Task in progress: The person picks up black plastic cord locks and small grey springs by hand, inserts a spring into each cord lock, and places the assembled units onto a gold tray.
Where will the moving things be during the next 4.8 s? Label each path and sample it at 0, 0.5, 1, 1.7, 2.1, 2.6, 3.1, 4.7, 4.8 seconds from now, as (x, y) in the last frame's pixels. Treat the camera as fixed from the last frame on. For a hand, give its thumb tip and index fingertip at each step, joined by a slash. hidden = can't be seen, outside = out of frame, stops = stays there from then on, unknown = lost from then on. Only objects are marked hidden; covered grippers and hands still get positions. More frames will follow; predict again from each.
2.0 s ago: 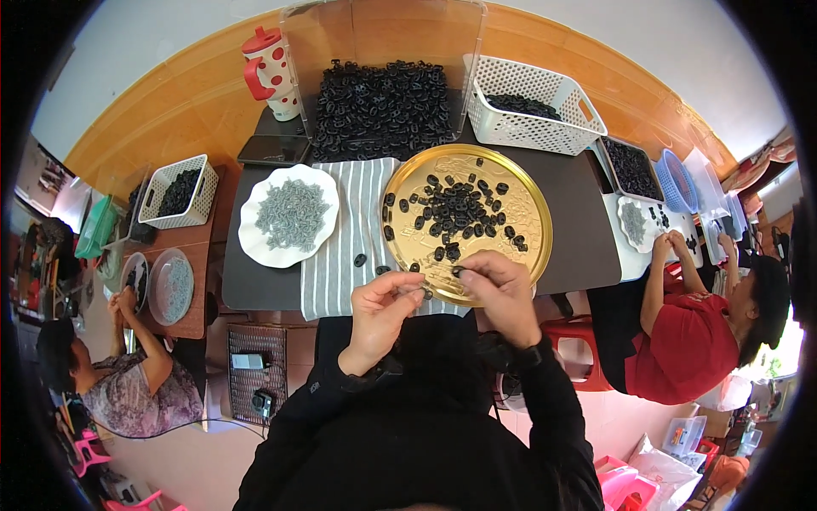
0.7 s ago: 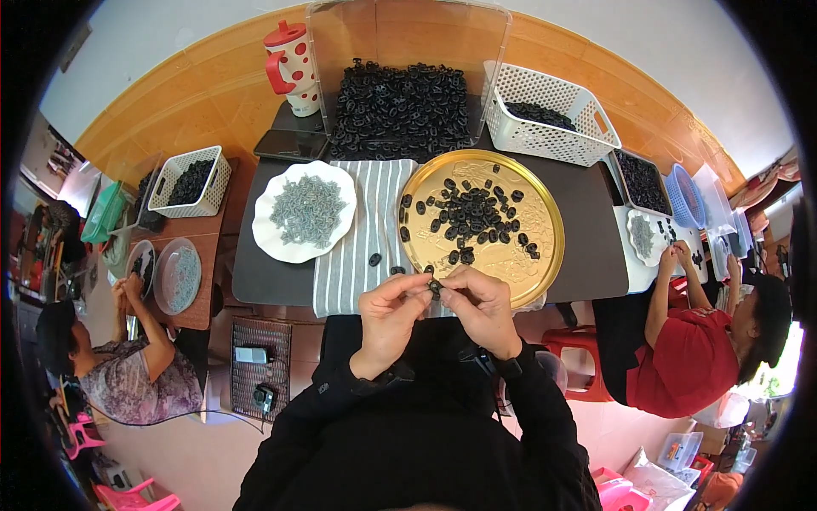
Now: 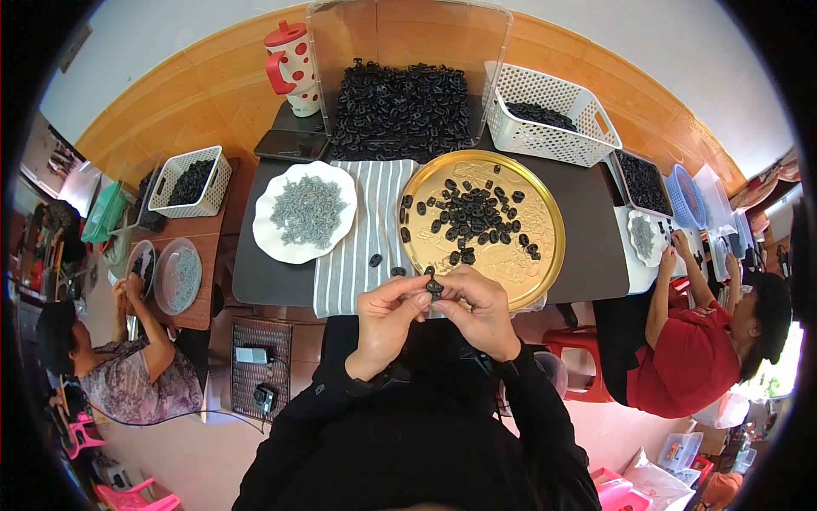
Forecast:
black cord lock housing: (434, 287) (435, 291) (436, 295) (445, 300) (556, 78) hidden hidden hidden hidden
left hand: (426, 297)/(429, 277) (428, 300)/(431, 279) (429, 304)/(433, 287) (432, 305)/(437, 287) (382, 276)/(384, 265) (384, 269)/(385, 252) (374, 271)/(376, 260) (467, 285)/(474, 276) (471, 287)/(477, 277)
right hand: (438, 303)/(436, 282) (439, 303)/(439, 283) (440, 304)/(442, 289) (448, 315)/(449, 300) (561, 120)/(558, 110) (490, 270)/(484, 264) (482, 262)/(483, 259) (513, 279)/(513, 278) (513, 280)/(514, 278)

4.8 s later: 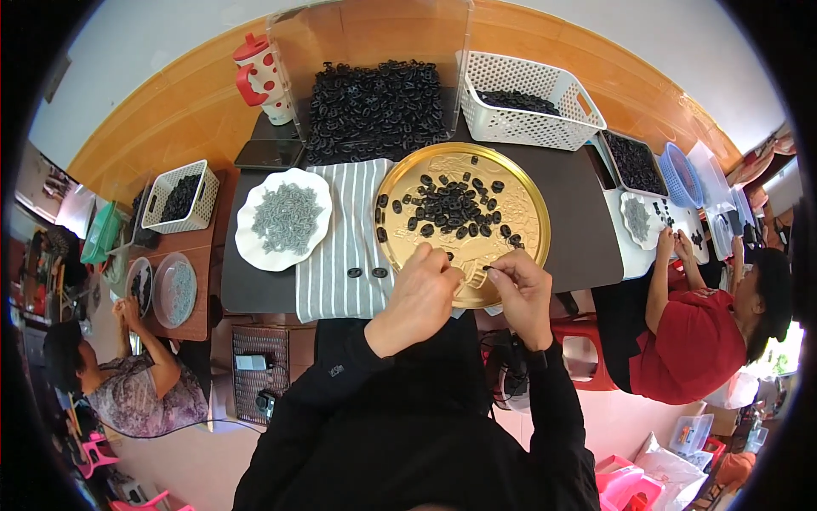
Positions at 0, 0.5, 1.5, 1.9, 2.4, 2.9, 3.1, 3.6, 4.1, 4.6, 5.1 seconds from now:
black cord lock plunger: (449, 255) (457, 286) (435, 283) (433, 284) (432, 290) (412, 281) (409, 281) (414, 283) (423, 290) stops
small grey spring: (486, 268) (459, 280) (436, 274) (433, 278) (433, 286) hidden hidden hidden hidden hidden hidden
left hand: (450, 283)/(457, 273) (448, 279)/(457, 273) (427, 284)/(433, 276) (426, 287)/(432, 278) (425, 290)/(430, 283) (403, 284)/(408, 276) (399, 282)/(402, 275) (406, 285)/(409, 280) (415, 292)/(418, 284) stops
right hand: (494, 273)/(495, 271) (468, 285)/(468, 277) (444, 275)/(442, 267) (439, 279)/(438, 275) (439, 283)/(441, 286) (453, 252)/(447, 245) (446, 258)/(438, 251) (480, 266)/(488, 261) (476, 269)/(473, 261) (477, 286)/(480, 282) (472, 285)/(470, 277)

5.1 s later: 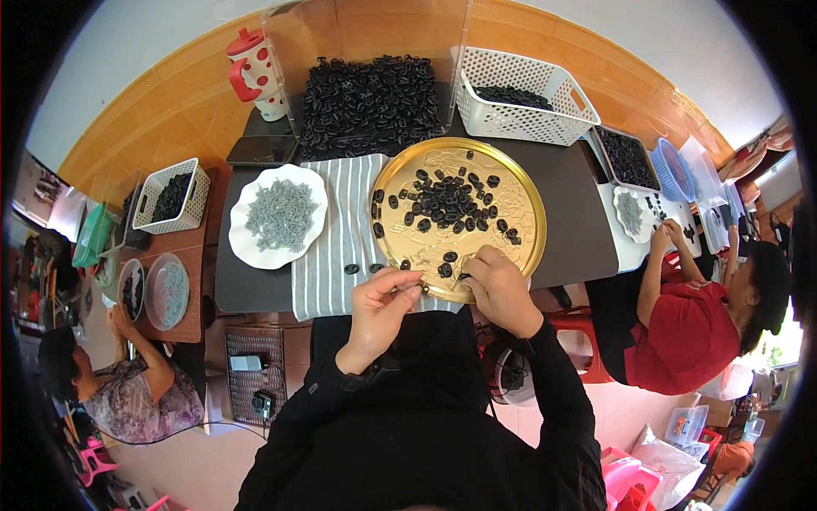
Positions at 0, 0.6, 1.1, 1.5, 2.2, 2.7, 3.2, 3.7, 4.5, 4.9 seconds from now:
black cord lock housing: (463, 276) (428, 277) (423, 282) (421, 280) (424, 287) (427, 292) (451, 282) hidden hidden hidden
left hand: (417, 291)/(422, 276) (418, 296)/(423, 271) (417, 294)/(421, 270) (414, 291)/(417, 270) (418, 296)/(421, 278) (421, 299)/(424, 283) (411, 302)/(415, 280) (342, 273)/(341, 262) (357, 275)/(358, 272) (363, 278)/(369, 268)
right hand: (470, 280)/(468, 272) (438, 278)/(433, 272) (435, 282)/(430, 276) (427, 294)/(422, 273) (429, 298)/(427, 277) (432, 299)/(432, 282) (461, 275)/(456, 266) (474, 224)/(469, 219) (486, 233)/(480, 226) (457, 271)/(455, 266)

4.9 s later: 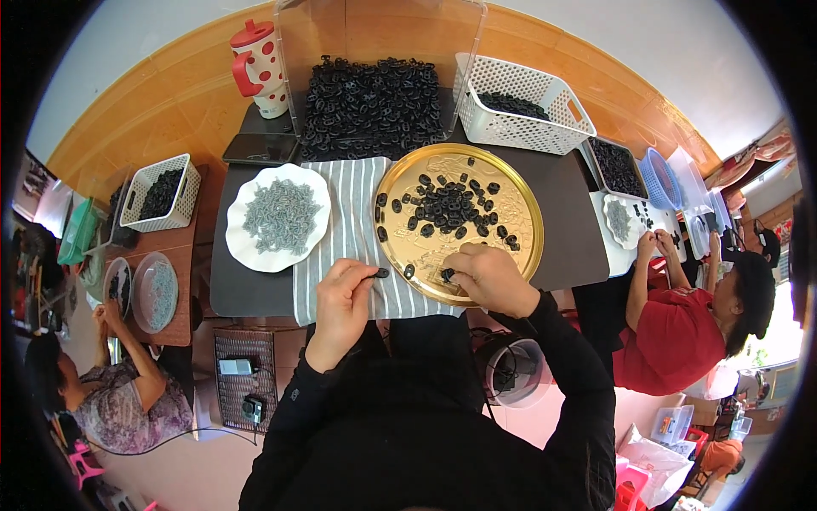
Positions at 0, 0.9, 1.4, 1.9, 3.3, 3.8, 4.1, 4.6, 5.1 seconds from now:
black cord lock plunger: hidden hidden hidden (383, 282) (419, 284) stops
left hand: (366, 281)/(373, 271) (440, 288)/(440, 287) (382, 274)/(386, 263) (386, 288)/(388, 276) (412, 282)/(418, 278) stops
right hand: (460, 275)/(458, 270) (465, 294)/(465, 288) (459, 273)/(456, 266) (433, 265)/(434, 257) (429, 288)/(429, 281) (430, 289)/(431, 283) (431, 289)/(433, 284) (429, 291)/(434, 293) (443, 281)/(443, 280)

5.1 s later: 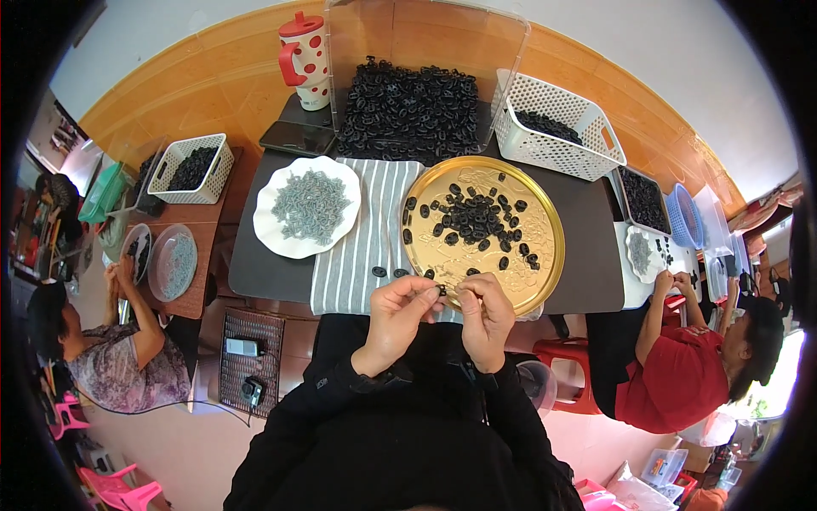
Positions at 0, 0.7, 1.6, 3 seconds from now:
small grey spring: (454, 293) (448, 296) (438, 290) (444, 295)
black cord lock housing: (486, 285) (486, 285) (485, 283) (453, 292)
right hand: (462, 289)/(461, 288) (454, 293)/(453, 296) (486, 286)/(492, 285) (459, 296)/(455, 281)

